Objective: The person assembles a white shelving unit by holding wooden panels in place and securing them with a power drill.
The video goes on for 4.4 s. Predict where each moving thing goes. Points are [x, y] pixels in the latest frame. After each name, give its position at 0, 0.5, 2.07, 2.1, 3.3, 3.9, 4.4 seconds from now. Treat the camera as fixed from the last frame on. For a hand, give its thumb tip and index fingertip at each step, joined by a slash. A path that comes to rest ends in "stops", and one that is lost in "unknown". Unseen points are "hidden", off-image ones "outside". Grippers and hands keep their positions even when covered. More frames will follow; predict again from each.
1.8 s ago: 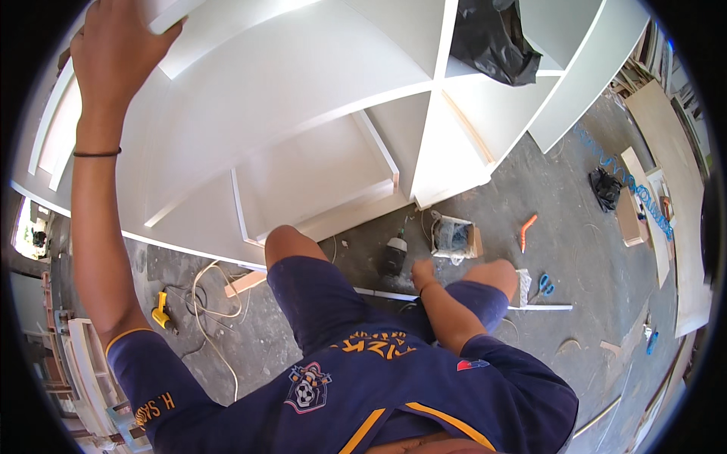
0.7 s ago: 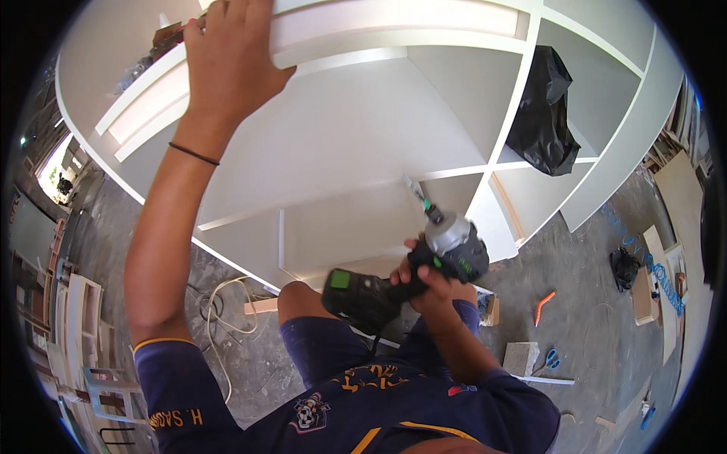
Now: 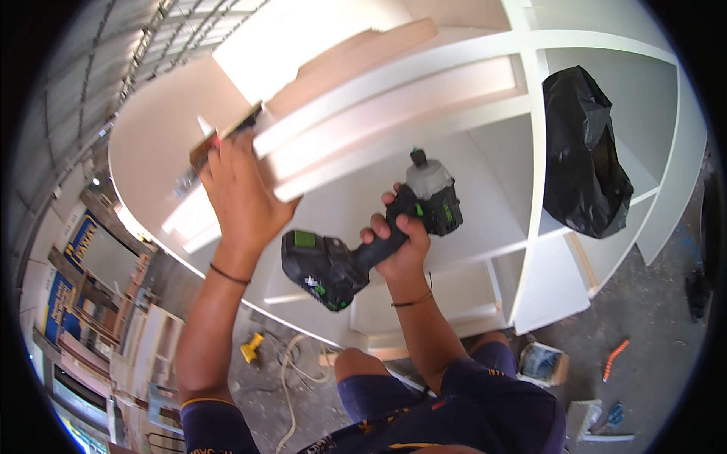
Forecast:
black and green cordless drill: [375, 241] [372, 231] [369, 216] [367, 219] [368, 235] [371, 235] [376, 235]
long wooden panel with white edge: [332, 142] [340, 101] [333, 101] [335, 102] [338, 147] stops
left hand: [288, 181]/[252, 128] [279, 175]/[235, 126] [274, 181]/[234, 131] [277, 180]/[237, 131] [289, 184]/[250, 131] stops
right hand: [402, 218]/[398, 185] [388, 213]/[383, 179] [375, 208]/[367, 170] [378, 207]/[369, 170] [403, 207]/[389, 165] stops

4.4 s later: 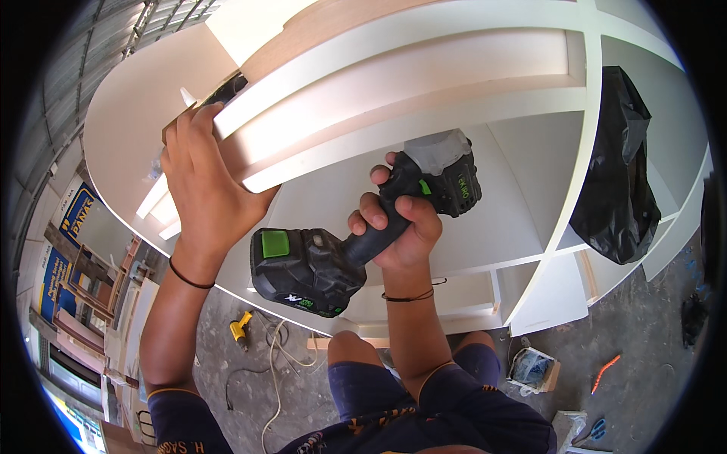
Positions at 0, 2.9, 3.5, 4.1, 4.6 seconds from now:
black and green cordless drill: [368, 233] [484, 386] [484, 386] [484, 386] hidden
long wooden panel with white edge: [329, 120] [255, 90] [293, 139] [289, 147] [273, 160]
left hand: [273, 166]/[218, 105] [255, 135]/[219, 102] [277, 151]/[240, 104] [283, 152]/[251, 102] [287, 157]/[255, 107]
right hand: [405, 202]/[391, 155] [562, 386]/[556, 392] [500, 274]/[507, 255] [475, 56]/[429, 45] [475, 47]/[445, 41]

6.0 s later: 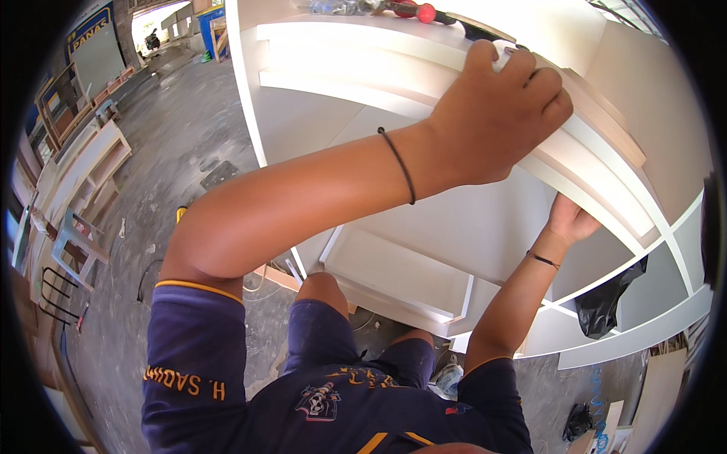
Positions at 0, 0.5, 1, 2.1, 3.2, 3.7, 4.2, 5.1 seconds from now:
long wooden panel with white edge: [477, 113] [475, 115] [481, 121] [477, 119] [528, 141] [530, 145] [526, 144] [520, 145]
left hand: [502, 124]/[548, 102] [511, 122]/[549, 98] [510, 115]/[545, 98] [505, 112]/[540, 96] [489, 123]/[536, 83] [487, 119]/[532, 81] [486, 119]/[533, 80] [480, 121]/[532, 74]
right hand: [613, 206]/[609, 168] [608, 199]/[603, 158] [610, 204]/[611, 169] [618, 194]/[612, 162] [609, 184]/[603, 158] [600, 178]/[593, 147] [605, 168]/[600, 133] [603, 170]/[598, 134]

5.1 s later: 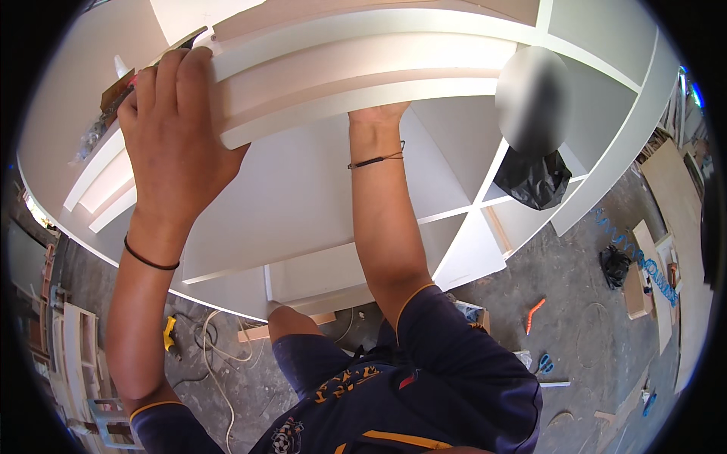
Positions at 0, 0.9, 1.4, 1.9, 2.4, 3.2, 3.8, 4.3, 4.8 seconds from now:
long wooden panel with white edge: [273, 107] [276, 97] [270, 100] [274, 94] [273, 92] [273, 91] [261, 92] stops
right hand: [417, 38]/[380, 11] [431, 46]/[396, 17] [435, 45]/[399, 18] [531, 94]/[483, 60] [521, 82]/[485, 54] [519, 87]/[479, 55] [505, 92]/[464, 52] [433, 30]/[394, 1] [431, 24]/[393, 1]

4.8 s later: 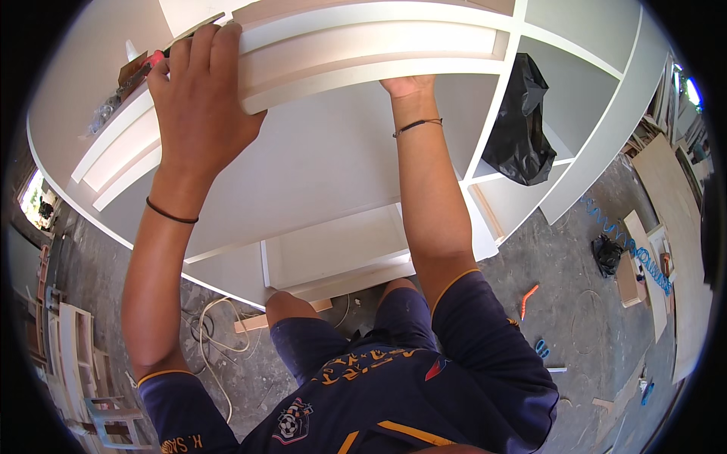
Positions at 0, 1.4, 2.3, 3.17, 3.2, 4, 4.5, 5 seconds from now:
black and green cordless drill: hidden hidden hidden [480, 316] [482, 312] [336, 171] stops
long wooden panel with white edge: [275, 72] [276, 72] [256, 60] [261, 62] [259, 64] [259, 81] stops
left hand: [246, 91]/[238, 26] [247, 91]/[239, 28] [202, 95]/[196, 35] [240, 90]/[231, 24] [239, 91]/[230, 25] [236, 103]/[222, 35] [233, 105]/[222, 32] [236, 100]/[239, 22]
right hand: [426, 18]/outside [425, 20]/[392, 2] [486, 360]/[498, 350] [479, 319]/[491, 307] [482, 314]/[492, 299] [390, 136]/[373, 108] [390, 127]/[372, 97] [397, 132]/[379, 105]

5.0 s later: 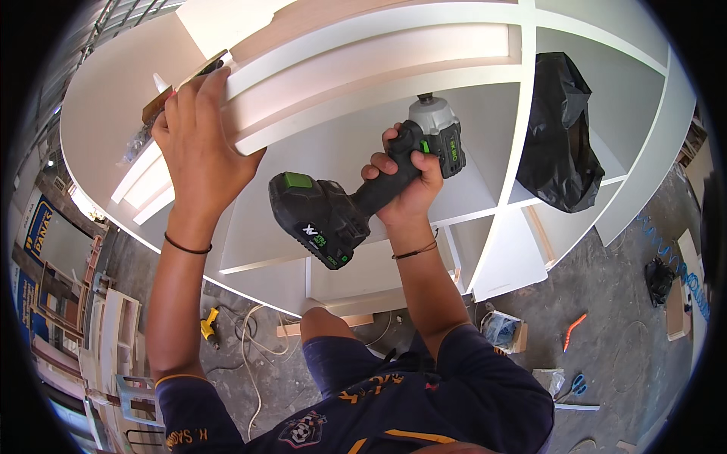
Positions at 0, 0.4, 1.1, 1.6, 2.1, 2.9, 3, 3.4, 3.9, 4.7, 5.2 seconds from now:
black and green cordless drill: [370, 191] [372, 195] [394, 210] [399, 219] [383, 175] [367, 164] [365, 165] [366, 178] [358, 181] [371, 193] [419, 278]
long wooden panel with white edge: [289, 102] [292, 104] [299, 97] [297, 100] [302, 99] [298, 100] [298, 100] [298, 100] [298, 100] [318, 122] [358, 215]
left hand: [251, 133]/[230, 65] [255, 131]/[235, 66] [259, 132]/[240, 62] [260, 131]/[243, 64] [262, 124]/[247, 62] [257, 145]/[195, 103] [233, 196]/[200, 179] [327, 119]/[340, 126] [342, 63]/[368, 74] [344, 41]/[384, 51] [371, 110]/[419, 128]
right hand: [420, 155]/[402, 126] [427, 149]/[403, 129] [443, 152]/[416, 135] [446, 163]/[422, 154] [436, 102]/[413, 105] [431, 85]/[395, 85] [428, 85]/[392, 86] [422, 86]/[384, 91] [418, 91]/[381, 95] [431, 115]/[397, 107] [484, 237]/[459, 207]

